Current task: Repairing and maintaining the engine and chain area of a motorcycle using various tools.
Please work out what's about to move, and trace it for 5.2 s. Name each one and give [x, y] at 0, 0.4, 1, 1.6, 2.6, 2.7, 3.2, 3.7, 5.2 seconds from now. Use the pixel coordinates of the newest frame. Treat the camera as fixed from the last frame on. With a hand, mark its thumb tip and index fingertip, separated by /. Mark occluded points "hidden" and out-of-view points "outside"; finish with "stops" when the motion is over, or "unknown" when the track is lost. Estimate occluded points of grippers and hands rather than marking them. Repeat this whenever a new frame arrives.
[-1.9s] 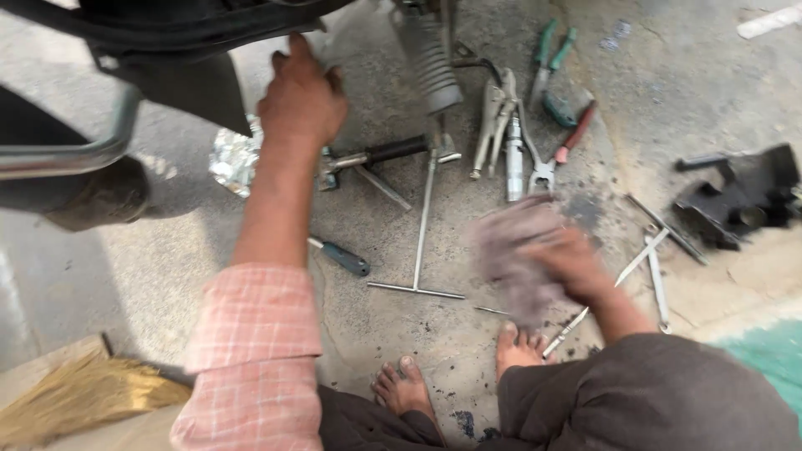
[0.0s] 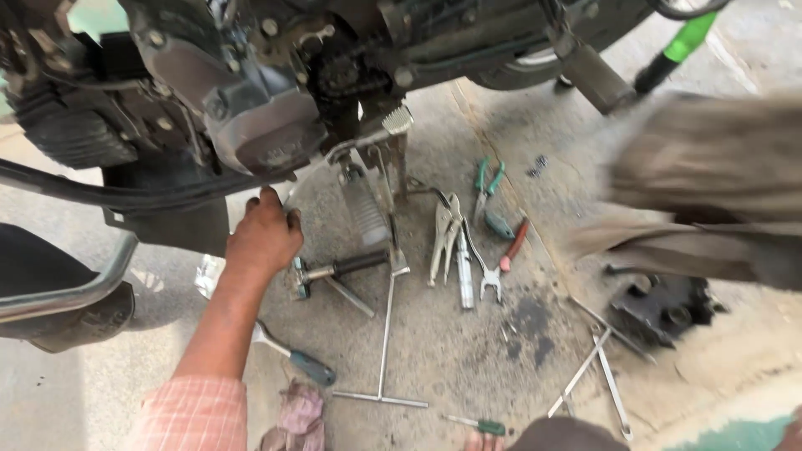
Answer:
large grey-brown cloth: hidden [490, 318] [393, 377] stops
silver cylindrical impact driver: [465, 272] [465, 272] [465, 272] [463, 286] [672, 364] [676, 370] [686, 338] stops
flat metal strip: [643, 162] [643, 162] [643, 162] [643, 162] [643, 162] [643, 162] [643, 162] [629, 191] [376, 100]
left hand: [297, 216]/[271, 202] [294, 224]/[262, 198] [301, 211]/[269, 189] [292, 216]/[267, 197] [294, 215]/[266, 199] [294, 214]/[267, 197] [295, 215]/[261, 211] [302, 209]/[275, 210] [280, 173]/[249, 156]

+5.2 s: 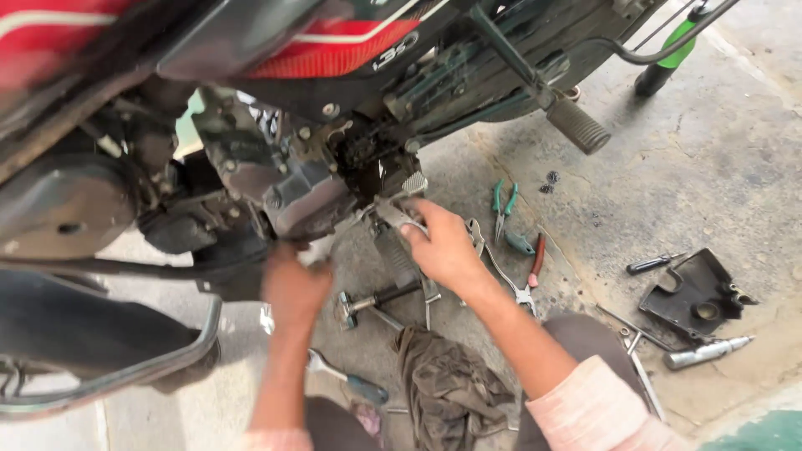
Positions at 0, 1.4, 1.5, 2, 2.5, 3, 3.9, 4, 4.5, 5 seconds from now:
flat metal strip: [396, 217] [394, 160] [398, 171] [395, 162] [400, 155] [402, 150] [406, 174] [406, 160] [386, 160] hidden
left hand: [328, 260]/[302, 251] [284, 124]/[272, 95] [284, 125]/[271, 94] [281, 118]/[269, 92] [282, 118]/[269, 90] [281, 118]/[268, 92] [284, 118]/[275, 87] [281, 123]/[274, 92] [279, 116]/[270, 85] [274, 120]/[265, 95]
right hand: [402, 228]/[399, 204] [404, 195]/[398, 176] [404, 198]/[398, 179] [403, 195]/[401, 178] [412, 177]/[410, 169] [411, 174]/[404, 172] [406, 194]/[400, 182] [414, 188]/[409, 177] [394, 192]/[390, 175] [414, 188]/[403, 180]

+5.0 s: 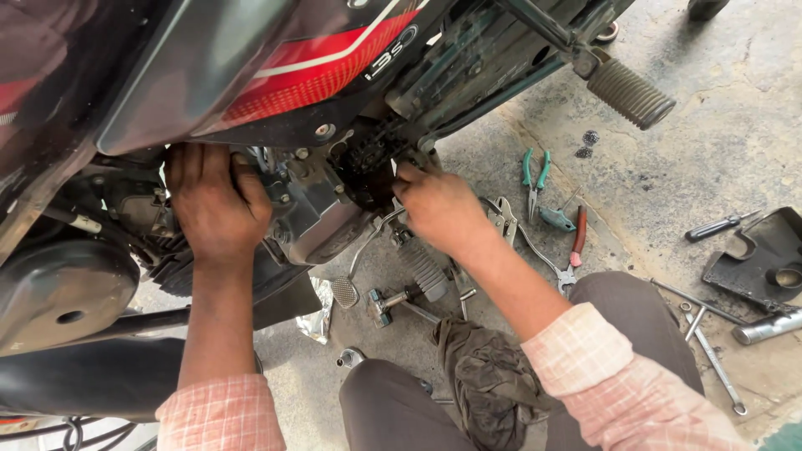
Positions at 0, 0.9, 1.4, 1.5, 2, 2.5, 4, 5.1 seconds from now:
flat metal strip: hidden hidden hidden hidden hidden [394, 188] [441, 166] [395, 195]
left hand: [240, 162]/[225, 135] [235, 165]/[229, 135] [235, 160]/[223, 132] [237, 162]/[225, 135] [233, 163]/[223, 134] [234, 166]/[225, 138] [224, 190]/[226, 160] [232, 199]/[240, 191]
right hand: [414, 207]/[400, 198] [414, 202]/[398, 191] [418, 199]/[398, 186] [407, 184]/[395, 174] [409, 190]/[392, 174] [416, 211]/[415, 209] [464, 182]/[466, 165] [417, 200]/[411, 192]

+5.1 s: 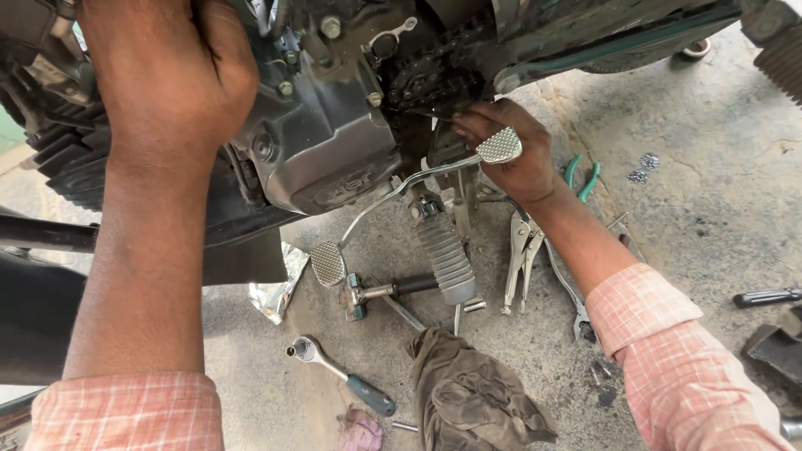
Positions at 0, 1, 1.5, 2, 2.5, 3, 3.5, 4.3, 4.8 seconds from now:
flat metal strip: [435, 115] [451, 117] [495, 118] [439, 106] [439, 110] [434, 119] [447, 111] [426, 123] [579, 125]
right hand: [463, 131]/[461, 115] [489, 130]/[470, 117] [522, 128]/[515, 119] [463, 120]/[462, 108] [467, 118]/[463, 112] [464, 126]/[462, 119] [479, 121]/[477, 110] [452, 134]/[454, 128] [614, 157]/[617, 145]

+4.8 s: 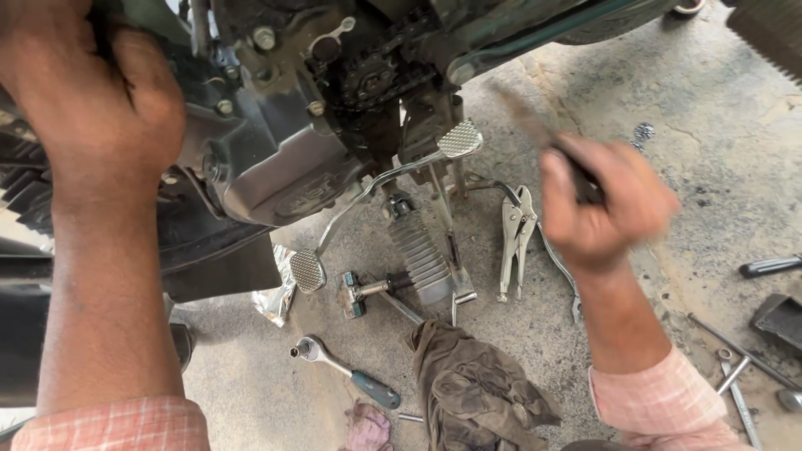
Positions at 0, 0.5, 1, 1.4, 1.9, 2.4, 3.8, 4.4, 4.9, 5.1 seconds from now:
flat metal strip: [524, 115] [357, 121] [346, 93] [362, 135] [345, 116] [348, 78] [367, 131] [351, 124] [371, 115] [374, 113]
left hand: [107, 71]/[124, 53] [105, 64]/[117, 42] [111, 51]/[115, 34] [105, 52]/[118, 28] [109, 55]/[115, 44] [113, 47]/[119, 43] [109, 68]/[109, 10] [112, 60]/[114, 6] [111, 49]/[119, 5] [110, 58]/[113, 8]
right hand: [564, 147]/[565, 134] [382, 164]/[385, 137] [376, 151]/[369, 118] [391, 160]/[386, 146] [379, 126]/[370, 108] [374, 125]/[368, 102] [395, 163]/[379, 138] [394, 176]/[373, 130] [397, 171]/[382, 129] [400, 169]/[396, 144]

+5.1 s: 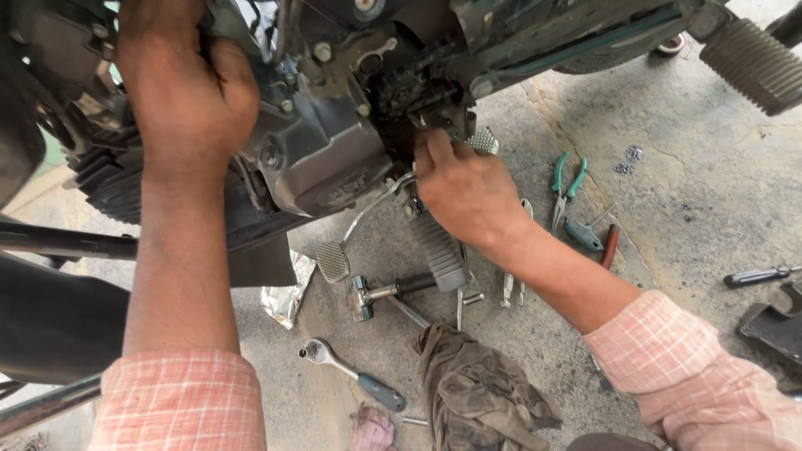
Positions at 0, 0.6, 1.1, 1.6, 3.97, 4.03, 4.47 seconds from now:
flat metal strip: [417, 123] [556, 179] [477, 133] [472, 133] [439, 133] [428, 139] [425, 128]
left hand: [198, 60]/[210, 17] [200, 64]/[210, 23] [189, 68]/[208, 11] [190, 74]/[193, 31] [189, 51]/[202, 65] [189, 51]/[202, 67] [186, 58]/[199, 65]
right hand: [438, 174]/[435, 151] [562, 211]/[575, 189] [494, 149]/[491, 135] [496, 138]/[480, 124] [478, 145]/[466, 130] [482, 147]/[466, 132] [457, 144]/[458, 134]

